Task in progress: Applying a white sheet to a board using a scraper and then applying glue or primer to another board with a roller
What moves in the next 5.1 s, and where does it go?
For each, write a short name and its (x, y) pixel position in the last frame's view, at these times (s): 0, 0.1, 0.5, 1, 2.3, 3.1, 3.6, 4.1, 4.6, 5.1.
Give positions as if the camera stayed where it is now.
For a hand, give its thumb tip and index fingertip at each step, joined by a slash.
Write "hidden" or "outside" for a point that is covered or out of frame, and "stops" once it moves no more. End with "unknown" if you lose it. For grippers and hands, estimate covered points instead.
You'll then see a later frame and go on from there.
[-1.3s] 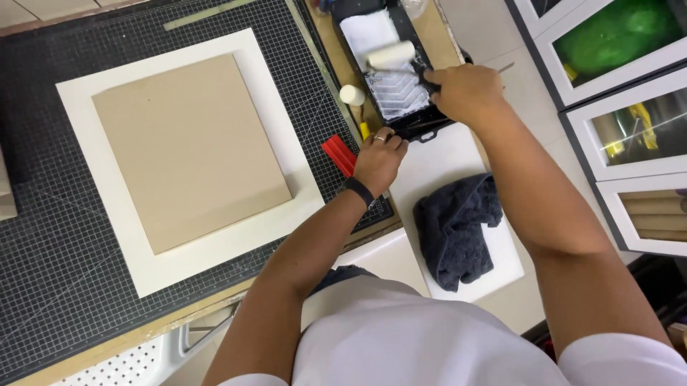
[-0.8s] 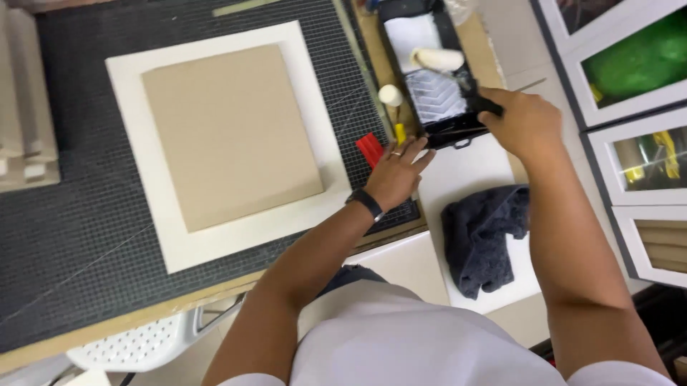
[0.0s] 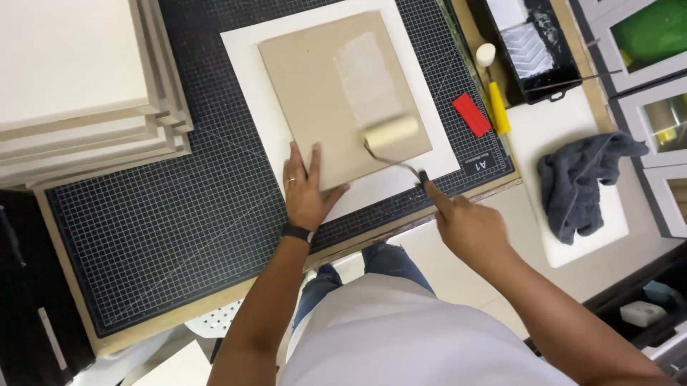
paint roller with black handle: (391, 132) (385, 126) (355, 130) (314, 99) (321, 169) (395, 140) (387, 48) (386, 43) (397, 83) (393, 41)
left hand: (349, 186)/(319, 145) (350, 188)/(320, 147) (347, 191)/(299, 152) (345, 192)/(299, 156) (336, 196)/(283, 160) (336, 198)/(285, 159) (340, 198)/(289, 160) (337, 197)/(289, 156) (335, 197)/(288, 155) (341, 196)/(292, 156)
right hand: (442, 213)/(430, 187) (434, 198)/(421, 174) (406, 221)/(386, 185) (361, 188)/(346, 147) (368, 264)/(358, 231) (453, 240)/(446, 207) (424, 125)/(408, 87) (416, 119)/(405, 86) (441, 158)/(425, 128) (436, 114)/(416, 79)

